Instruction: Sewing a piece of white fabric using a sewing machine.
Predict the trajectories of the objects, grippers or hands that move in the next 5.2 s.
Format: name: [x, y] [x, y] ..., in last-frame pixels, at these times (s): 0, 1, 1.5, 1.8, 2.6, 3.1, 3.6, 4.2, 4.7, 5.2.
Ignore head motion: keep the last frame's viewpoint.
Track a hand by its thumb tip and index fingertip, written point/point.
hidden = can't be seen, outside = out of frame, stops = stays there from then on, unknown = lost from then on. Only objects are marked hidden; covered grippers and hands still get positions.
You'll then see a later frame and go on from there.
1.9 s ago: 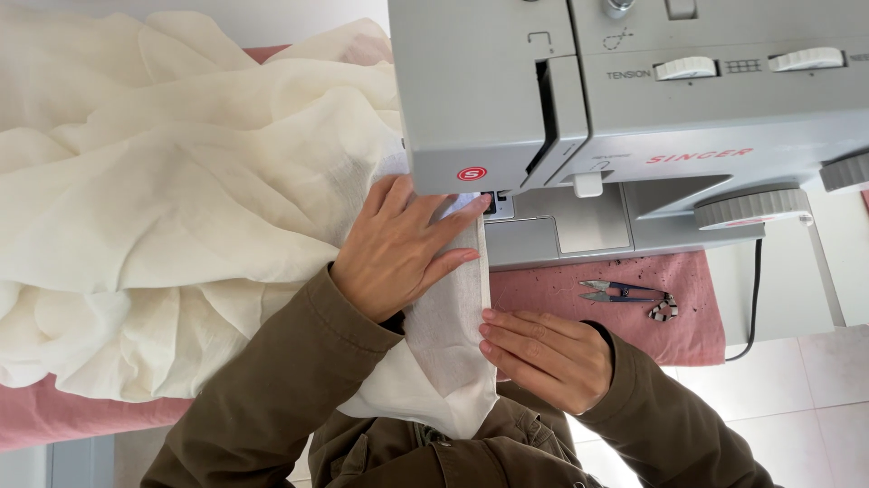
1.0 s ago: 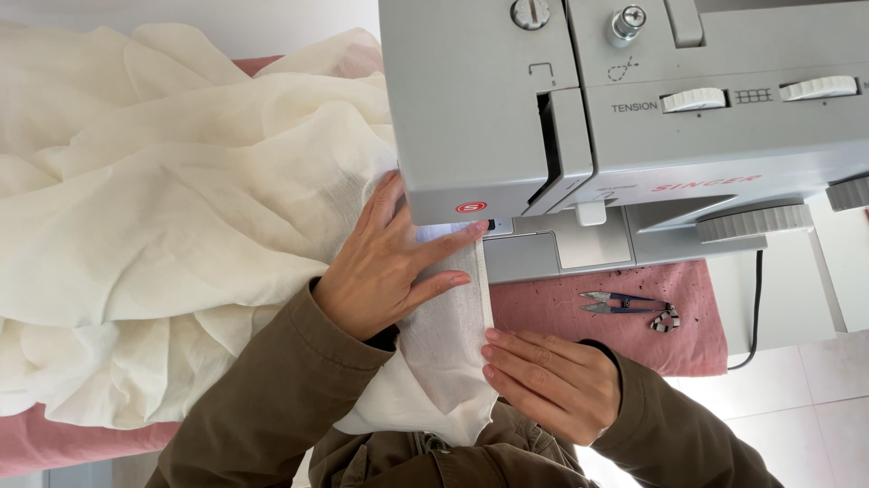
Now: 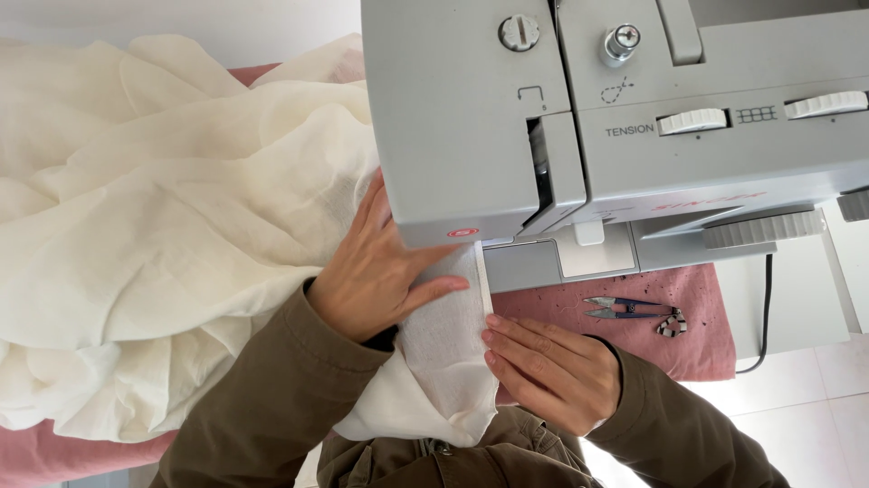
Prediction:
white fabric: [228, 239] [235, 232] [236, 229] [237, 227] [235, 227] [230, 227] [218, 244] stops
left hand: [466, 293]/[467, 236] [467, 306]/[469, 247] [467, 305]/[464, 249] [467, 305]/[462, 245] [457, 310]/[442, 234] [461, 317]/[443, 236] [430, 334]/[457, 279] [445, 332]/[466, 280] [440, 344]/[461, 291] [446, 348]/[481, 290]
right hand: [497, 363]/[500, 342] [496, 326]/[492, 312] [496, 315]/[488, 297] [493, 306]/[485, 288] [492, 293]/[483, 272] [497, 273]/[482, 257] [493, 347]/[490, 332] [501, 347]/[513, 359] [477, 366]/[505, 385] [474, 365]/[502, 380]

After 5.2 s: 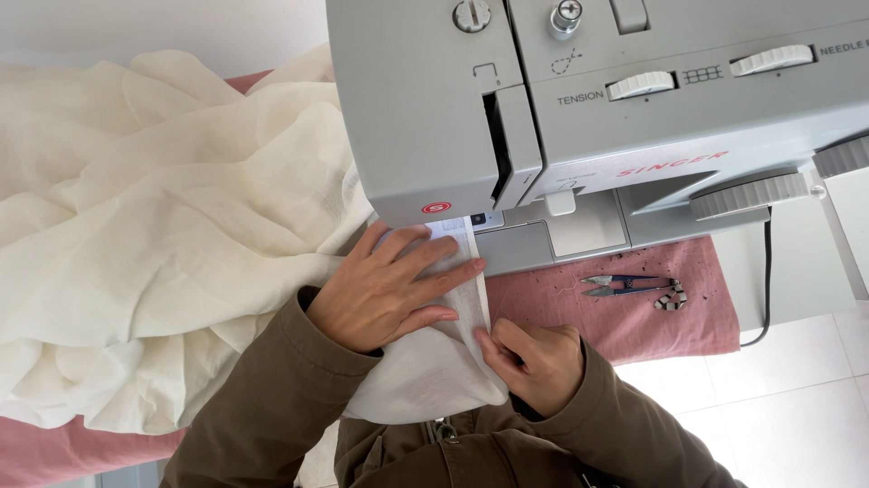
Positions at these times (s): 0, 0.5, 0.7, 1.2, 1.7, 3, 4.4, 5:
white fabric: [225, 239] [219, 235] [222, 235] [225, 234] [229, 234] [227, 230] [202, 263] [203, 290]
left hand: [450, 324]/[479, 264] [448, 323]/[481, 267] [447, 326]/[479, 268] [441, 285]/[441, 235] [435, 278]/[438, 234] [428, 241]/[405, 215] [294, 338]/[302, 325] [169, 255]/[153, 225]
right hand: [479, 341]/[507, 352] [524, 220]/[497, 205] [532, 216]/[482, 209] [533, 265]/[476, 255] [531, 258]/[478, 246] [508, 221]/[484, 198] [487, 431]/[454, 386] [487, 458]/[465, 411]

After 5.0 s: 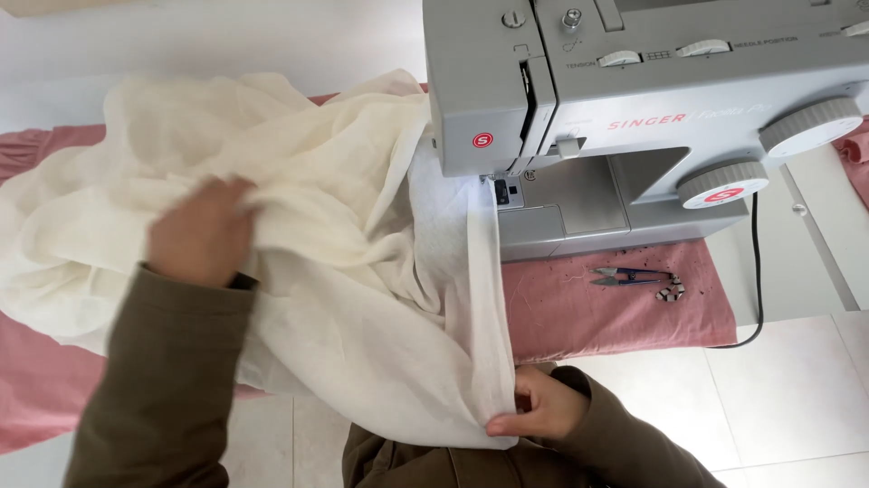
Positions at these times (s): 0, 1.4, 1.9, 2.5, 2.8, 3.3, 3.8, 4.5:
white fabric: [278, 237] [284, 228] [298, 214] [294, 226] [298, 222] [279, 231] [300, 222] [302, 220]
left hand: [255, 210]/[249, 185] [474, 295]/[490, 238] [509, 319]/[508, 292] [512, 293]/[504, 290] [508, 299]/[499, 294] [540, 328]/[552, 290] [466, 277]/[486, 243] [494, 286]/[503, 235]
right hand: [503, 417]/[482, 382] [546, 370]/[535, 346] [525, 311]/[515, 292] [522, 321]/[510, 295] [523, 323]/[512, 297] [524, 328]/[525, 318] [523, 325]/[526, 313] [512, 332]/[520, 324]

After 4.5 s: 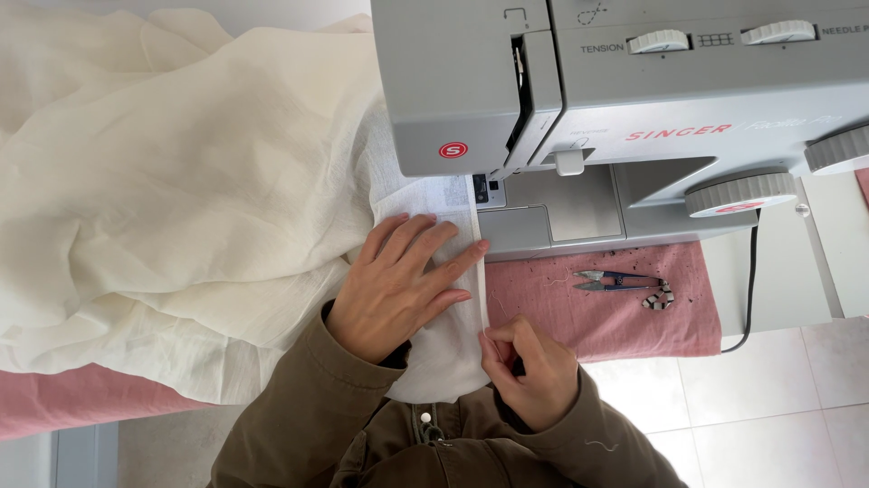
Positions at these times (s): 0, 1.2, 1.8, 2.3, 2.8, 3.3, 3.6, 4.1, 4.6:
white fabric: [236, 210] [243, 190] [237, 165] [248, 153] [251, 150] [255, 149] [258, 144] [259, 147] [257, 152]
left hand: [467, 299]/[482, 243] [472, 286]/[481, 229] [424, 166]/[427, 151] [429, 138]/[449, 116] [453, 78]/[450, 89] [457, 70]/[460, 78] [472, 61]/[475, 58] [476, 71]/[468, 61] [468, 64]/[459, 45]
right hand: [484, 344]/[493, 339] [533, 257]/[483, 232] [538, 262]/[485, 240] [538, 252]/[491, 230] [543, 250]/[490, 229] [543, 239]/[490, 216] [545, 228]/[490, 208] [525, 225]/[490, 199] [518, 222]/[504, 191]

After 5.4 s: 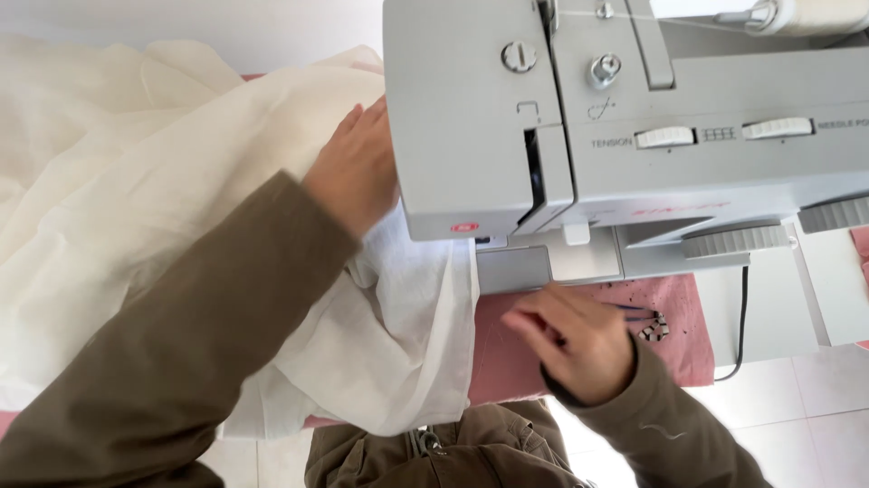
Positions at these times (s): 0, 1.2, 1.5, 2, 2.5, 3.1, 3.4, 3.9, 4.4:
white fabric: [217, 203] [212, 256] [214, 253] [215, 246] [225, 233] [230, 228] stops
left hand: [409, 158]/[427, 124] [440, 348]/[464, 298] [443, 346]/[468, 298] [442, 343]/[466, 292] [445, 303]/[452, 240] [448, 291]/[443, 235] [446, 282]/[433, 229] [446, 269]/[424, 214] [443, 254]/[415, 189]
right hand: [507, 319]/[512, 303] [470, 378]/[487, 385] [512, 306]/[499, 282] [509, 294]/[471, 277] [508, 303]/[481, 281] [502, 290]/[483, 265] [501, 281]/[481, 255] [503, 274]/[479, 248] [494, 271]/[482, 239]

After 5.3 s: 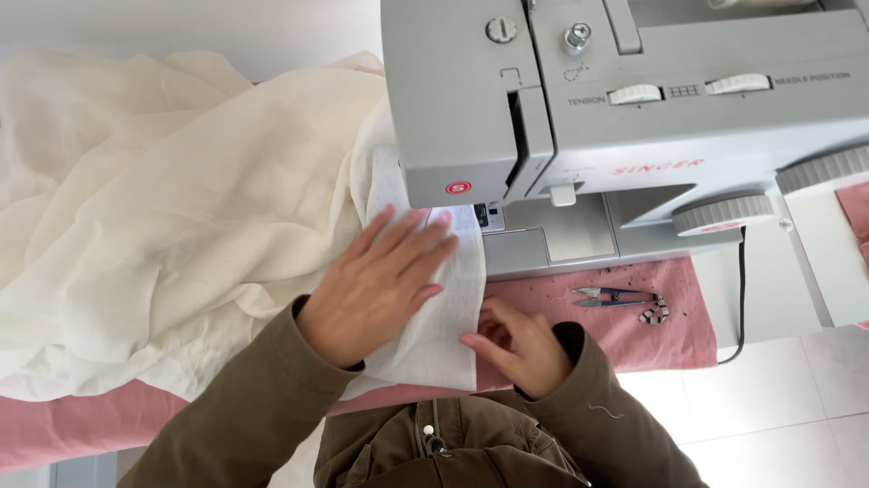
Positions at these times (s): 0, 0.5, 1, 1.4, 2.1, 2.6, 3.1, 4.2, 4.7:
white fabric: [234, 228] [222, 244] [225, 240] [229, 230] [234, 214] [236, 210] [244, 208] stops
left hand: [437, 292]/[446, 233] [429, 303]/[449, 274] [445, 313]/[467, 269] [447, 312]/[468, 265] [441, 306]/[471, 257] [444, 283]/[448, 237] [441, 273]/[444, 218] [435, 259]/[427, 208] [441, 248]/[413, 211]
right hand: [466, 339]/[473, 321] [470, 360]/[498, 375] [482, 359]/[490, 366] [503, 309]/[499, 292] [504, 236]/[470, 218] [495, 272]/[469, 248] [498, 272]/[475, 259] [493, 252]/[469, 235] [488, 244]/[472, 226]

